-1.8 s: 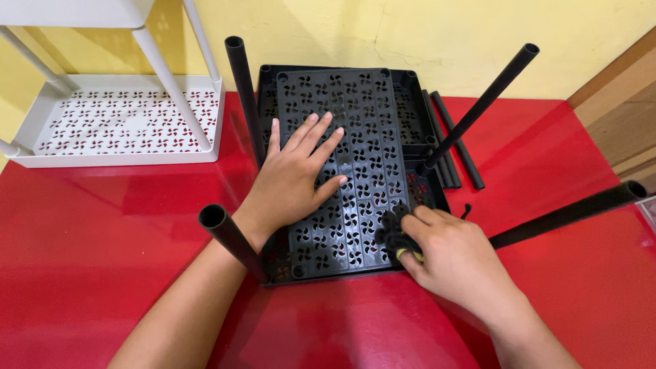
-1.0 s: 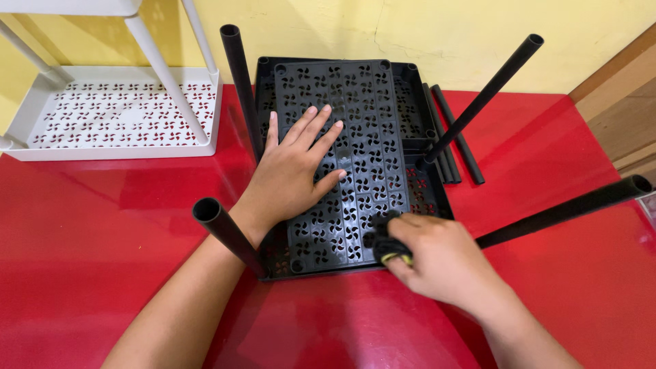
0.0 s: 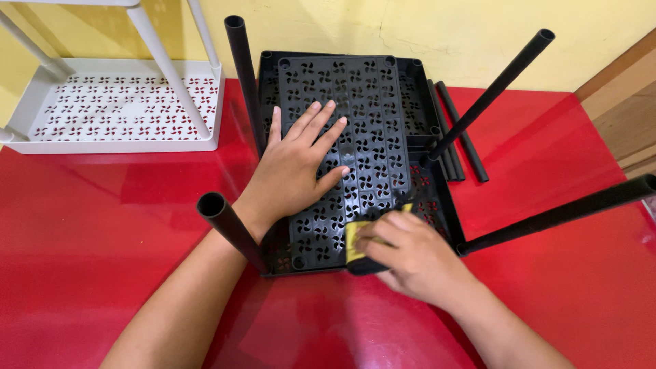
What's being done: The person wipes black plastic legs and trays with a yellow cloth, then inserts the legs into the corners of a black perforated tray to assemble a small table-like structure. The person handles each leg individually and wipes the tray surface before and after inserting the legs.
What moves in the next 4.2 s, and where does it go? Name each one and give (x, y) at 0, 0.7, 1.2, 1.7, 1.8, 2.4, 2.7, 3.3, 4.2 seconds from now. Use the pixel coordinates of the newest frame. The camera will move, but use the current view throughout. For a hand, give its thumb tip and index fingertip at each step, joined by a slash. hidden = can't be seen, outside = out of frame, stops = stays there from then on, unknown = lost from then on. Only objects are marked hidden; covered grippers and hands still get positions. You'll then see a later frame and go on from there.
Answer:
yellow and black cloth: (371, 240) (355, 230) (373, 216) (370, 216) (359, 223) (382, 203) (368, 215) (380, 204) (381, 193)
left hand: (346, 174)/(342, 120) (345, 170)/(342, 120) (339, 162)/(344, 119) (340, 161)/(344, 119) (340, 162)/(344, 119) (335, 160)/(339, 129) (335, 162)/(344, 132) stops
right hand: (380, 274)/(359, 247) (364, 253)/(342, 232) (376, 236)/(359, 214) (380, 237)/(355, 213) (366, 244)/(346, 223) (391, 226)/(368, 202) (377, 235)/(354, 212) (396, 222)/(367, 201) (394, 214)/(375, 187)

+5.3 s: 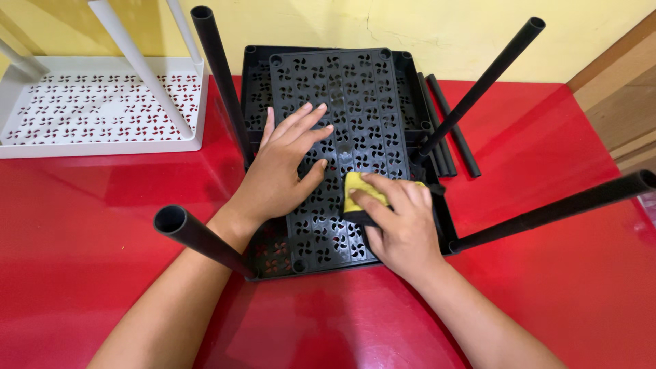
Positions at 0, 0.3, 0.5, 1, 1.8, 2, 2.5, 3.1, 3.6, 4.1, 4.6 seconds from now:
yellow and black cloth: (369, 197) (354, 208) (354, 211) (372, 189) (349, 198) (369, 166) (358, 165) (354, 181) (346, 183) (349, 178) (347, 175)
left hand: (325, 165)/(331, 131) (324, 165)/(329, 131) (323, 164)/(329, 132) (324, 165)/(330, 131) (315, 160)/(328, 129) (313, 162)/(329, 130) stops
right hand: (370, 219)/(355, 195) (355, 241)/(341, 211) (340, 253)/(337, 217) (356, 206)/(355, 190) (341, 219)/(336, 202) (363, 184)/(362, 168) (356, 183)/(353, 150) (359, 196)/(357, 175) (348, 201)/(345, 182) (350, 196)/(347, 177) (346, 193)/(339, 176)

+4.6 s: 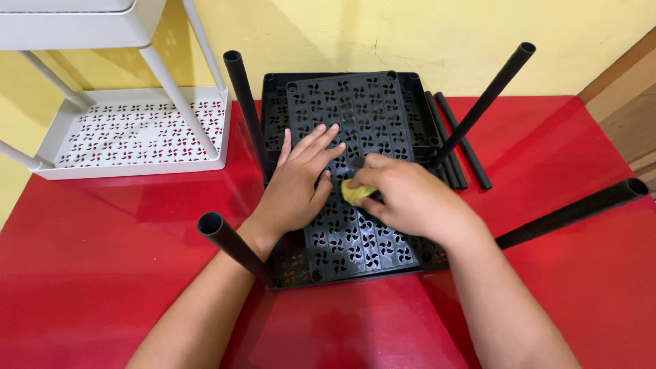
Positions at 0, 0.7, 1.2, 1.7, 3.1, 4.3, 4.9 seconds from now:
yellow and black cloth: (361, 190) (359, 192) (359, 180) (362, 178) (355, 183) (351, 164) (363, 172)
left hand: (326, 177)/(341, 148) (321, 175)/(342, 148) (323, 174)/(335, 151) (322, 175)/(334, 148) (320, 177)/(333, 143) (324, 176)/(331, 136) (324, 176)/(331, 137)
right hand: (360, 206)/(354, 190) (357, 207)/(350, 193) (356, 196)/(351, 176) (362, 193)/(354, 174) (360, 203)/(344, 178) (357, 185)/(344, 161) (369, 186)/(357, 169)

